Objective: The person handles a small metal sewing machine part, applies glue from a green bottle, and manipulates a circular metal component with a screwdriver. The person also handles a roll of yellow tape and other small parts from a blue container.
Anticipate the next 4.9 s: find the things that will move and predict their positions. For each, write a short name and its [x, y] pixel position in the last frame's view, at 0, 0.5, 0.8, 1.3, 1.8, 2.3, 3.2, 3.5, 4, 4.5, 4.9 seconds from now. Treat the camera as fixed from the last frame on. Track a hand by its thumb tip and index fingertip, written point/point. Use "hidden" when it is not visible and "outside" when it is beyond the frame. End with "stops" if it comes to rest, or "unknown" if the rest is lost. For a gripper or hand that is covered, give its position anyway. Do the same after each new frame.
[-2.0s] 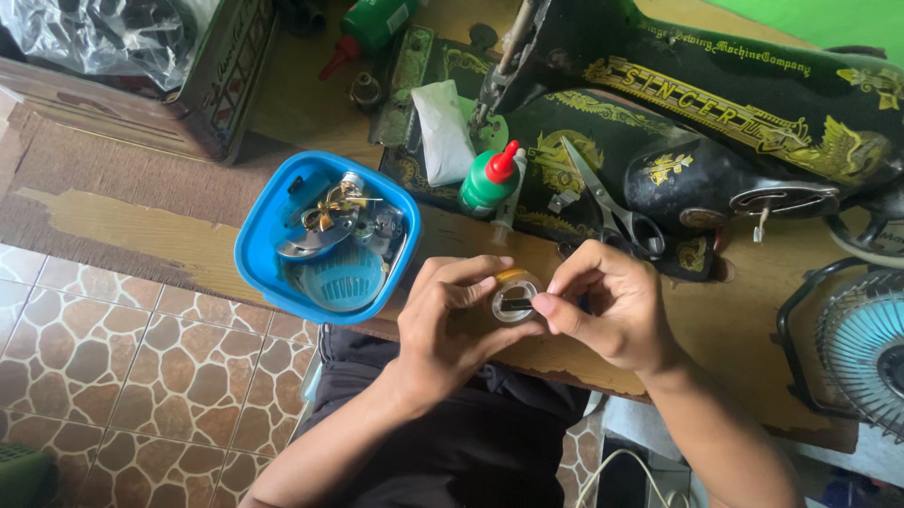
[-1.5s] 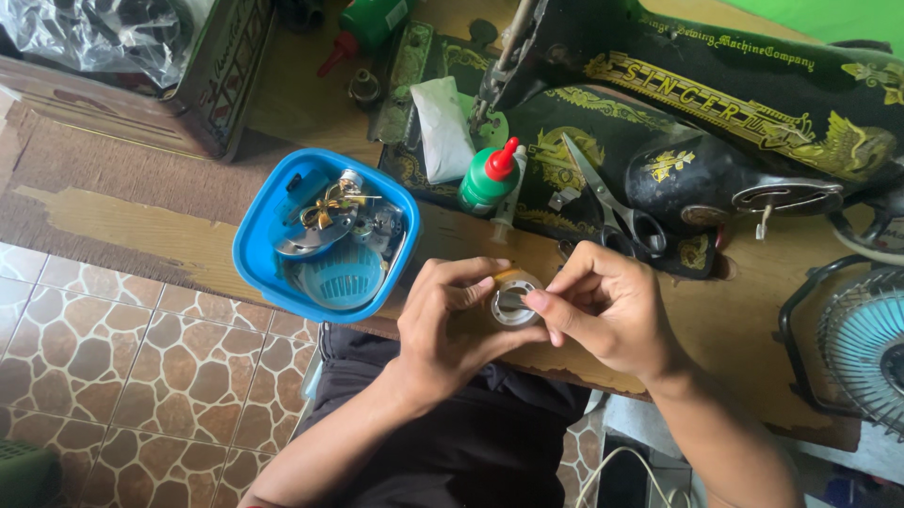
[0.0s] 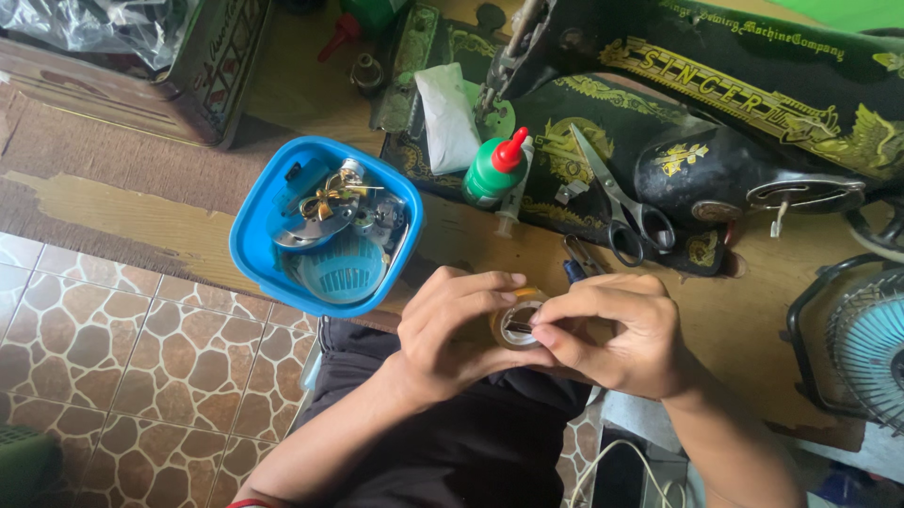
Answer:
yellow tape roll with white core: [520, 319] [518, 328] [519, 325] [509, 315] [507, 318] [506, 320] [530, 337] [524, 331] [532, 332] [535, 288] [535, 290]
small flat metal sewing machine part: [521, 327] [521, 335] [525, 328] [520, 322] [510, 320] [505, 321] [527, 315] [519, 315] [524, 316] [531, 296] [536, 281]
left hand: [550, 356]/[505, 294] [553, 363]/[495, 312] [547, 376]/[507, 322] [541, 363]/[490, 304] [537, 365]/[475, 308] [527, 381]/[475, 299] [517, 333]/[500, 304] [496, 320]/[493, 299] [500, 320]/[503, 302] [513, 306]/[503, 276] [512, 305]/[504, 275]
right hand: [542, 329]/[544, 315] [544, 339]/[546, 328] [541, 336]/[550, 308] [551, 332]/[553, 311] [543, 347]/[534, 318] [525, 341]/[521, 314] [560, 340]/[553, 305] [531, 362]/[543, 308] [531, 333]/[541, 307] [548, 297]/[542, 274] [545, 298]/[542, 278]

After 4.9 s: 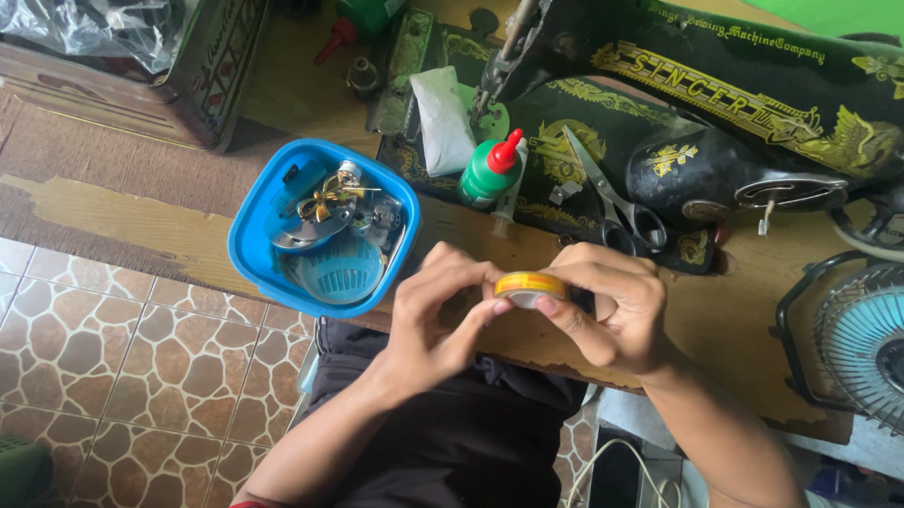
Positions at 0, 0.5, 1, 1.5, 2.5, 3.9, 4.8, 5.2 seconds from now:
yellow tape roll with white core: [530, 289] [537, 266] [526, 250] [531, 256] [520, 259] [500, 246] [504, 249] [522, 259]
small flat metal sewing machine part: [531, 280] [536, 263] [528, 247] [532, 255] hidden hidden [547, 229] [537, 265]
left hand: [507, 304]/[499, 275] [519, 304]/[506, 242] [506, 282]/[495, 225] [520, 295]/[503, 221] [521, 298]/[501, 226] [482, 265]/[480, 216] [503, 282]/[486, 203] [517, 295]/[502, 208]
right hand: [540, 297]/[537, 277] [553, 268]/[555, 268] [565, 250]/[549, 268] [565, 240]/[559, 248] [578, 237]/[564, 239] [530, 257]/[530, 240] [558, 239]/[564, 234] [536, 280]/[554, 262]

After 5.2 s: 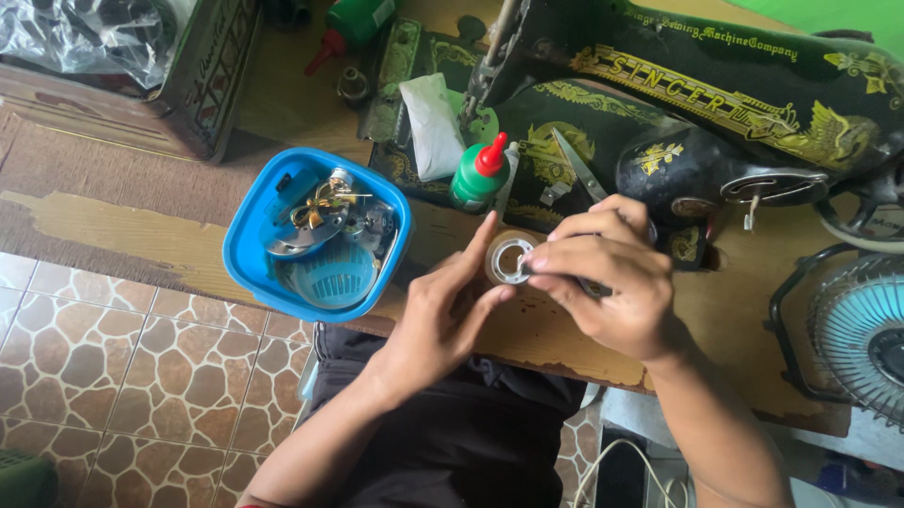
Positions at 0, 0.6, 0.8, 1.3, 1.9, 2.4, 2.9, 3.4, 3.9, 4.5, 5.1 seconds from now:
yellow tape roll with white core: [511, 260] [523, 278] [520, 282] [518, 284] [521, 290] [518, 292] [522, 278] [523, 276] [519, 274] [512, 256] [510, 256]
small flat metal sewing machine part: [524, 265] [521, 284] [520, 286] [518, 287] [527, 288] [529, 293] [530, 292] [534, 282] [531, 275] [520, 263] [513, 257]
left hand: [508, 295]/[490, 211] [514, 315]/[513, 226] [514, 322]/[515, 233] [512, 324]/[517, 239] [508, 323]/[522, 246] [505, 313]/[518, 254] [507, 302]/[499, 268] [508, 302]/[491, 278] [500, 300]/[471, 290] [494, 282]/[479, 252] [485, 283]/[477, 253]
right hand: [525, 280]/[541, 262] [519, 304]/[522, 292] [518, 307]/[526, 293] [525, 303]/[524, 292] [520, 310]/[523, 299] [520, 303]/[527, 259] [532, 305]/[533, 254] [526, 293]/[525, 264] [527, 291]/[522, 253] [552, 257]/[553, 243] [551, 269]/[549, 248]

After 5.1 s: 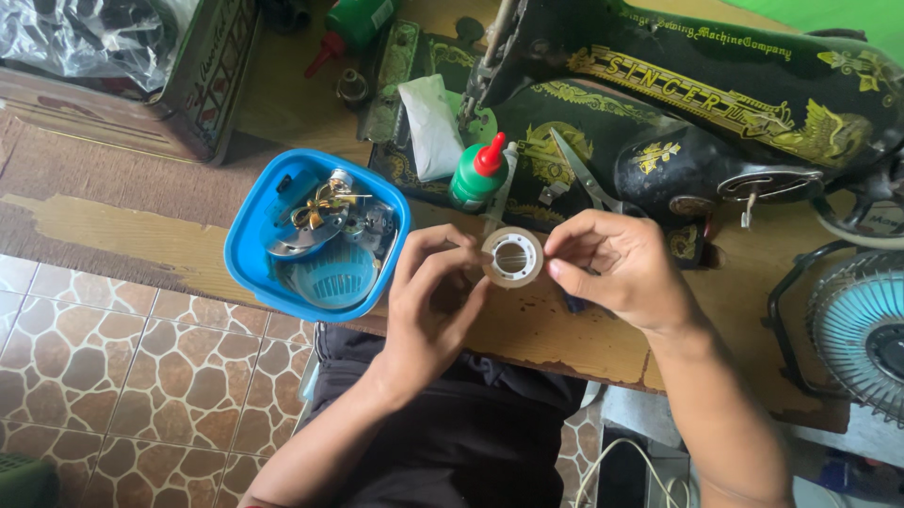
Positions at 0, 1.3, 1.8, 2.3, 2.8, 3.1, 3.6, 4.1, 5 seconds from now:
yellow tape roll with white core: [511, 257] [519, 279] [528, 267] [546, 269] [544, 267] [542, 271] [535, 277] [515, 282] [501, 269]
small flat metal sewing machine part: [514, 258] [517, 279] [527, 268] [548, 266] [539, 265] [537, 269] [532, 275] [529, 285] [524, 304]
left hand: [486, 285]/[479, 255] [518, 314]/[514, 248] [521, 308]/[524, 230] [527, 300]/[513, 239] [527, 301]/[525, 235] [533, 308]/[522, 231] [540, 325]/[526, 243] [516, 314]/[519, 247] [484, 273]/[491, 228]
right hand: [552, 269]/[549, 249] [549, 266]/[542, 242] [557, 254]/[556, 263] [581, 252]/[567, 256] [564, 246]/[559, 251] [560, 248]/[561, 259] [551, 251]/[561, 275] [543, 263]/[549, 263] [535, 282]/[534, 262]

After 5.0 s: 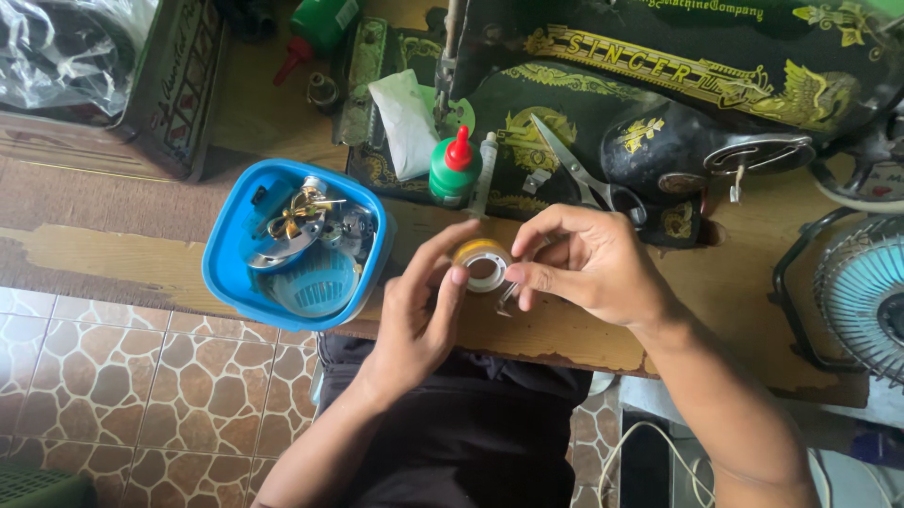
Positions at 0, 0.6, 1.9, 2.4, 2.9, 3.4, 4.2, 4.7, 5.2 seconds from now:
yellow tape roll with white core: [482, 264] [489, 274] [492, 283] [504, 290] [500, 276] [507, 286] [453, 241] [460, 249] [468, 252]
small flat metal sewing machine part: [508, 298] [510, 291] [517, 265] [513, 295] [509, 280] [535, 275] hidden hidden hidden
left hand: [464, 268]/[468, 222] [476, 297]/[485, 237] [501, 322]/[482, 255] [508, 329]/[482, 275] [505, 316]/[491, 244] [511, 327]/[504, 251] [464, 274]/[428, 206] [475, 287]/[446, 216] [478, 289]/[453, 215]
right hand: [518, 275]/[517, 253] [521, 272]/[506, 245] [539, 254]/[543, 229] [532, 283]/[533, 259] [535, 292]/[533, 264] [527, 289]/[518, 259] [479, 320]/[462, 282] [492, 314]/[475, 282] [523, 245]/[524, 230]

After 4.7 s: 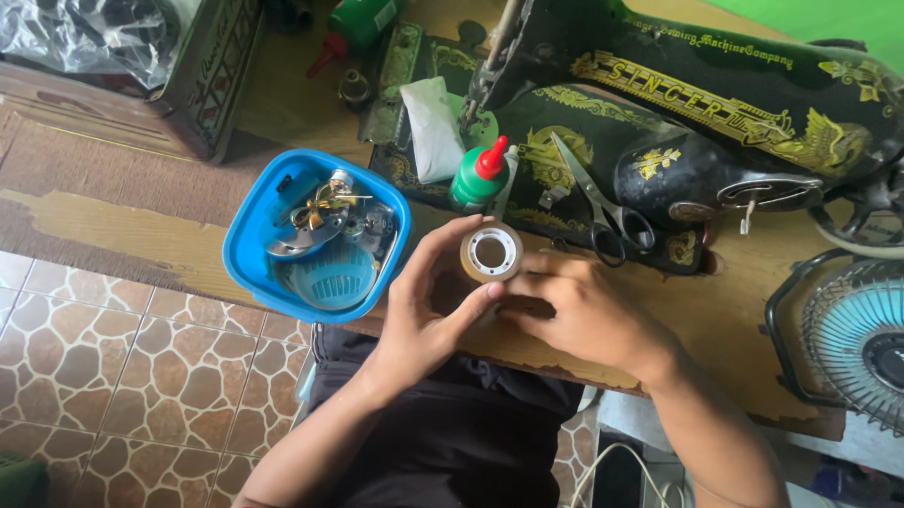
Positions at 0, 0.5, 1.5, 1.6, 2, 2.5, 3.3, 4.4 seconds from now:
yellow tape roll with white core: [490, 251] [497, 255] [521, 282] [519, 282] [517, 286] [515, 280] [520, 288] [524, 296]
small flat metal sewing machine part: hidden hidden [555, 252] [557, 254] [524, 282] [512, 282] [519, 281] [523, 297]
left hand: [501, 290]/[479, 218] [503, 292]/[486, 218] [527, 319]/[517, 246] [527, 320]/[518, 246] [522, 326]/[519, 247] [517, 318]/[515, 236] [512, 321]/[519, 262] [518, 336]/[516, 288]
right hand: [509, 319]/[495, 286] [549, 253]/[552, 239] [569, 233]/[584, 227] [562, 238]/[584, 228] [517, 298]/[536, 267] [535, 287]/[538, 274] [554, 285]/[536, 276] [532, 294]/[545, 287]

